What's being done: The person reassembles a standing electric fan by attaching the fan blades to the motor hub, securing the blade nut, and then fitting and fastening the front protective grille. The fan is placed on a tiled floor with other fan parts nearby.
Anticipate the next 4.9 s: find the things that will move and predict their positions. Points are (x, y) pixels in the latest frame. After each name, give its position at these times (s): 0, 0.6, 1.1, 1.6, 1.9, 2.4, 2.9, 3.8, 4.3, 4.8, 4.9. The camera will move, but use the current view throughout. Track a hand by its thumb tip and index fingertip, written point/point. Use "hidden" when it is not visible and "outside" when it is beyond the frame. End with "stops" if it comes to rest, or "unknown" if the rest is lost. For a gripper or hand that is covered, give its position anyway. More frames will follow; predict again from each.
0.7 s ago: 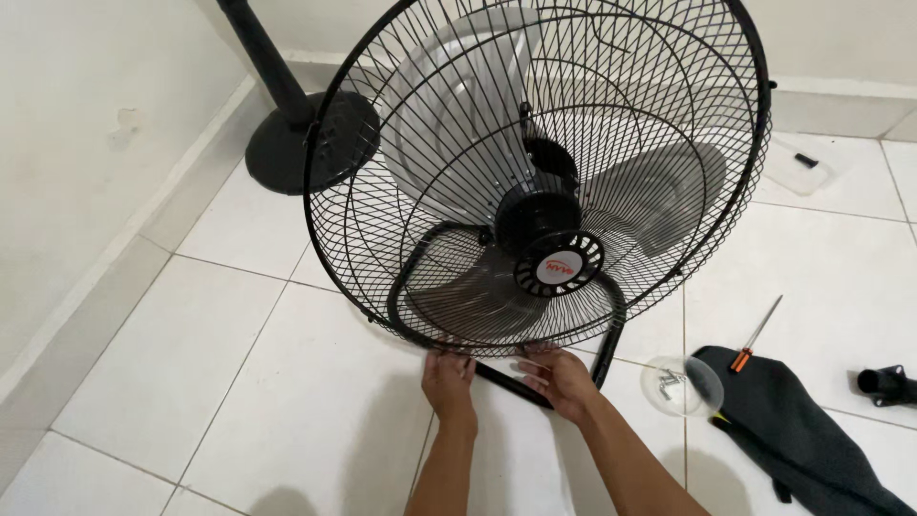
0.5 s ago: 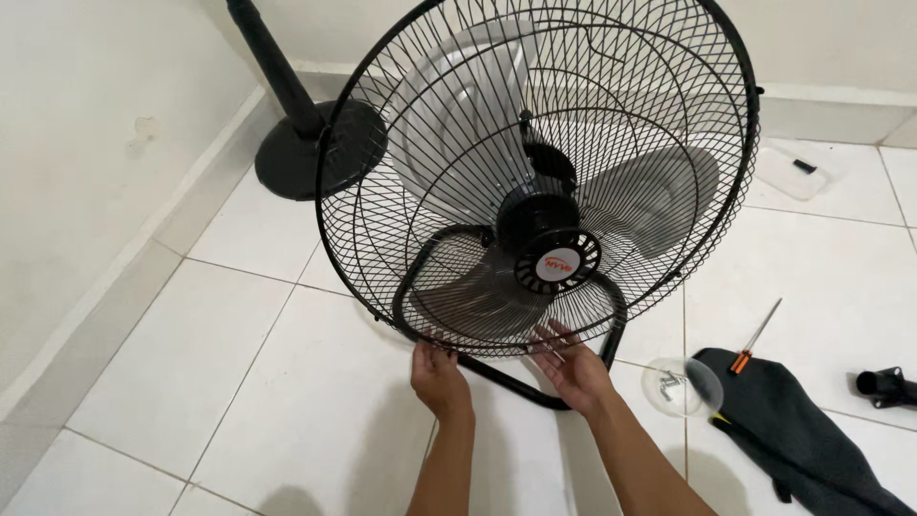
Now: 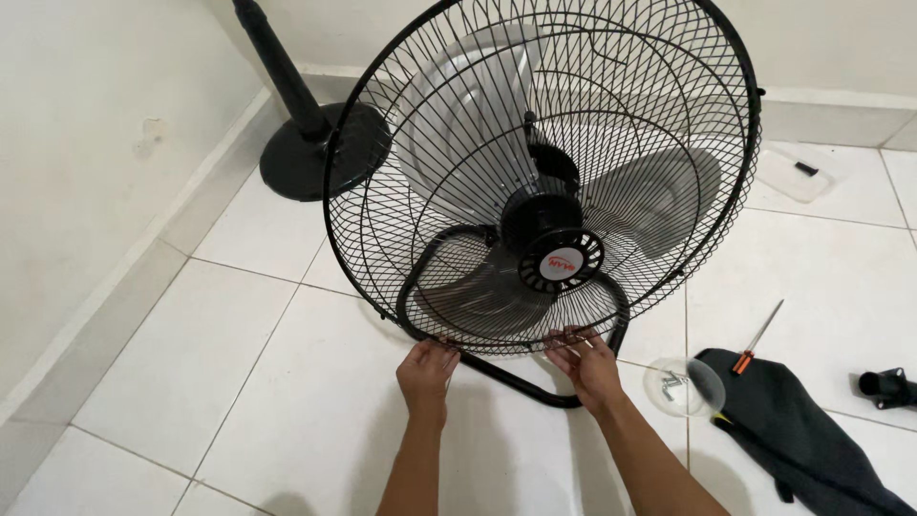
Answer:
black floor fan with wire grille: (539, 198) (539, 201) (541, 197) (547, 192) (542, 189) (522, 183) (524, 189) (512, 192) (518, 185) (502, 182) (503, 176)
left hand: (441, 345)/(443, 342) (447, 347)/(452, 341) (498, 356)/(488, 338) (522, 349)/(509, 336) (524, 348)/(510, 332) (527, 350)/(517, 337) (522, 350)/(495, 336) (523, 350)/(521, 339) (526, 353)/(523, 347) (320, 255)/(275, 251) (363, 215)/(288, 205)
right hand: (575, 339)/(570, 332) (541, 356)/(526, 351) (549, 347)/(531, 344) (574, 349)/(555, 347) (572, 349)/(559, 346) (580, 350)/(564, 335) (568, 340)/(560, 344) (572, 337)/(561, 336) (574, 339)/(568, 323) (600, 288)/(587, 303) (591, 278)/(590, 307)

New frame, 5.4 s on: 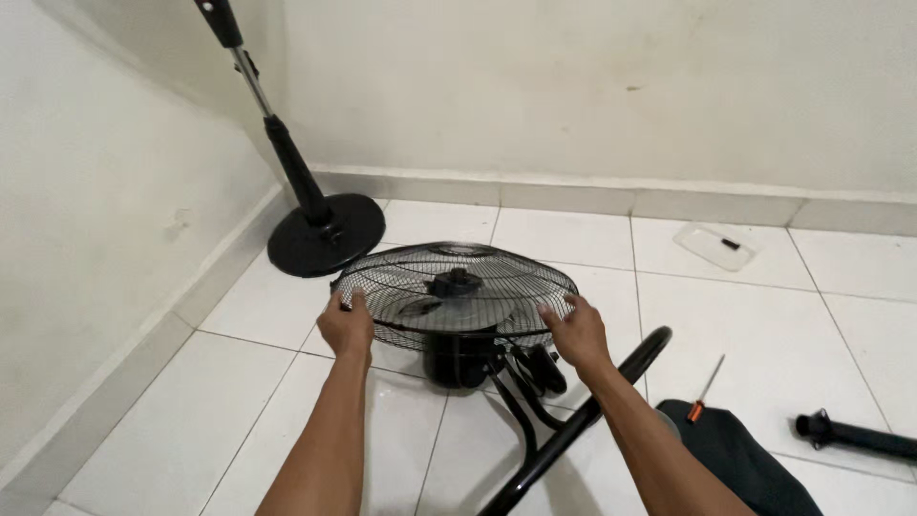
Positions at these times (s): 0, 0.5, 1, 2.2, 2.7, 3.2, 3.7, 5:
black floor fan with wire grille: (466, 318) (463, 316) (459, 320) (464, 317) (463, 258) (471, 257) (473, 279) (467, 322)
left hand: (368, 290)/(350, 294) (377, 287)/(353, 278) (392, 262)/(387, 295) (391, 284)/(396, 286) (406, 280)/(374, 237) (388, 351)/(376, 282) (338, 355)/(333, 337) (429, 339)/(409, 224)
right hand: (544, 311)/(575, 302) (575, 308)/(594, 289) (611, 345)/(656, 329) (610, 326)/(626, 306) (598, 362)/(631, 353) (553, 405)/(586, 413) (580, 305)/(593, 294) (548, 326)/(553, 246)

